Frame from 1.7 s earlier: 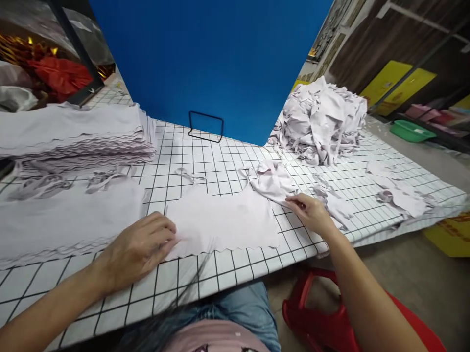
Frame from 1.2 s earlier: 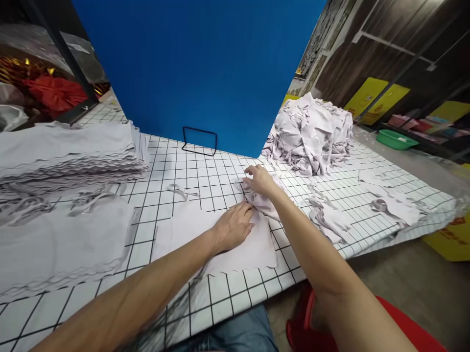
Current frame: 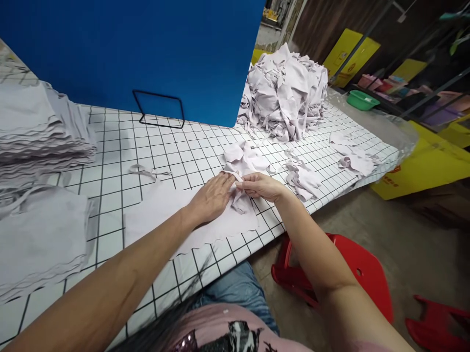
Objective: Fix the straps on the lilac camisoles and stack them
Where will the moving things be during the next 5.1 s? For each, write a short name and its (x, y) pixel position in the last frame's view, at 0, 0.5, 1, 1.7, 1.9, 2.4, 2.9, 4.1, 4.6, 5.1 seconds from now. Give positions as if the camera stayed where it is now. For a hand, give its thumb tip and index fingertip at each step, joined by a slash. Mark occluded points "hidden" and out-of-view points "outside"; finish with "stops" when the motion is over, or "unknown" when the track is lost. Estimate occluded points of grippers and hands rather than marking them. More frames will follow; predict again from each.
lilac camisole: (185, 212) (187, 211) (187, 209) (200, 220) (200, 217) (200, 220) (200, 224) stops
left hand: (232, 193)/(235, 177) (231, 192)/(233, 176) (231, 192)/(234, 175) (215, 176)/(220, 178) (223, 183)/(225, 186) (222, 191)/(220, 193) (218, 199)/(218, 198) stops
right hand: (236, 184)/(240, 191) (266, 209)/(259, 211) (261, 215)/(259, 216) (223, 178)/(228, 181) (225, 175)/(229, 178) (224, 179)/(228, 183) (221, 187)/(228, 191) (222, 190)/(231, 193) (217, 190)/(226, 195) (223, 189)/(233, 194)

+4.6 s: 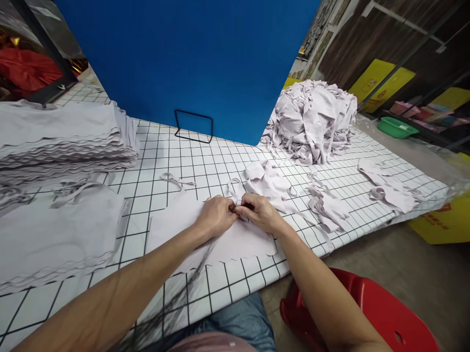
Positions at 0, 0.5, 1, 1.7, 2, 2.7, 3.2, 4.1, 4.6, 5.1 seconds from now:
lilac camisole: (217, 242) (217, 242) (218, 241) (217, 243) (216, 244) (202, 225) (206, 228) (203, 236) (201, 240) (201, 241)
left hand: (238, 212)/(233, 218) (238, 212)/(236, 217) (238, 212)/(236, 216) (238, 212)/(234, 217) (237, 212)/(235, 216) (249, 219)/(248, 201) (253, 224)/(251, 203) (179, 197)/(177, 198) (184, 197)/(188, 188) (181, 196)/(187, 195)
right hand: (238, 207)/(246, 213) (243, 206)/(252, 213) (243, 207)/(251, 212) (239, 209)/(247, 214) (238, 203)/(239, 204) (229, 167)/(236, 176) (235, 172)/(237, 174) (178, 175)/(189, 175) (205, 213)/(209, 196) (194, 210)/(200, 213)

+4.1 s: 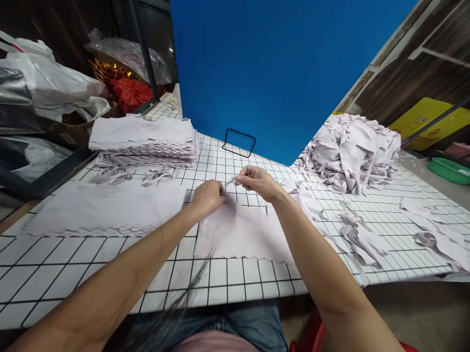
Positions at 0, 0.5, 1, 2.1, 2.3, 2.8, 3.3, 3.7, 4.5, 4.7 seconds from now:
left hand: (226, 196)/(223, 196) (231, 196)/(233, 190) (228, 195)/(233, 196) (223, 192)/(227, 192) (224, 191)/(226, 190) (226, 189)/(226, 187) (240, 203)/(238, 208) (235, 205)/(234, 209) (234, 215)/(228, 215) (234, 215)/(230, 214)
right hand: (235, 177)/(241, 179) (262, 207)/(263, 197) (242, 207)/(244, 212) (257, 241)/(258, 248) (257, 239)/(258, 244) (245, 210)/(248, 213) (240, 197)/(243, 200) (248, 191)/(248, 187) (238, 209)/(238, 211) (238, 209)/(236, 211)

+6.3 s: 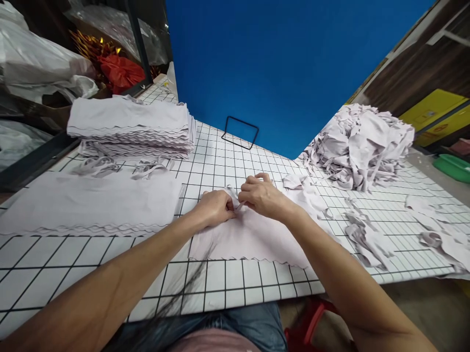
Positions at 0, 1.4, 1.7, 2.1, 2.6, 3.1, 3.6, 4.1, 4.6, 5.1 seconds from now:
lilac camisole: (246, 235) (246, 233) (236, 227) (241, 227) stops
lilac camisole: (307, 198) (307, 198) (307, 198) (302, 199) (354, 190) (262, 246) (296, 246) (325, 234) (340, 293) (288, 268)
left hand: (234, 214)/(231, 216) (243, 215)/(246, 199) (239, 213)/(237, 188) (240, 212)/(236, 190) (273, 199)/(267, 172) (256, 216)/(243, 219) (274, 237)/(264, 227) (265, 204)/(251, 203) unknown
right hand: (245, 198)/(246, 205) (233, 173)/(233, 174) (235, 170)/(235, 171) (301, 187)/(305, 188) (415, 96)/(392, 121) (287, 198)/(284, 193) (308, 203)/(306, 208) (429, 211)/(396, 208) (409, 232)/(359, 209) (354, 248)/(346, 244)

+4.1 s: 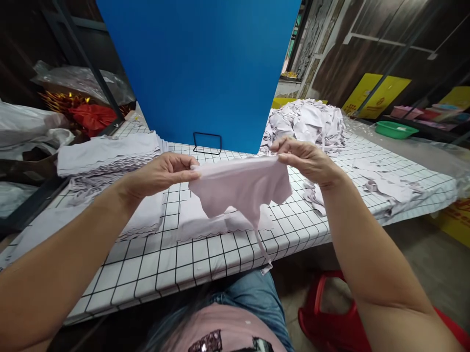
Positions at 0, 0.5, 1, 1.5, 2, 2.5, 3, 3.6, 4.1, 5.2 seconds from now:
lilac camisole: (241, 186) (225, 202) (209, 208) (209, 186) (196, 180) (213, 111) (220, 197) (222, 213) (225, 212) (219, 210)
left hand: (202, 178)/(199, 182) (208, 141)/(197, 161) (199, 172)/(191, 175) (124, 94)/(150, 131) (119, 136)/(127, 149) (152, 71)/(137, 73) (179, 206)/(181, 208) (179, 235)/(181, 236) (187, 226)/(192, 209) (257, 212)/(257, 196)
right hand: (280, 157)/(280, 162) (265, 168)/(257, 167) (251, 186)/(256, 189) (283, 177)/(277, 182) (286, 179)/(283, 178) (273, 99)/(281, 86) (264, 202)/(266, 198) (276, 221)/(267, 220) (266, 216)/(261, 206) (237, 169)/(245, 172)

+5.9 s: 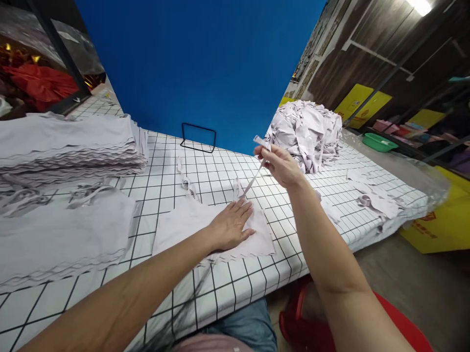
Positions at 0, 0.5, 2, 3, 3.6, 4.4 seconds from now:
lilac camisole: (207, 228) (207, 227) (208, 230) (221, 233) (223, 233) (219, 234)
left hand: (256, 231)/(254, 210) (257, 231)/(252, 214) (256, 231)/(252, 210) (245, 206)/(242, 206) (250, 208)/(247, 213) (242, 206)/(237, 199)
right hand: (262, 152)/(256, 153) (243, 195)/(251, 203) (276, 230)/(273, 237) (251, 195)/(249, 197) (254, 180)/(250, 181) (243, 183)/(238, 180)

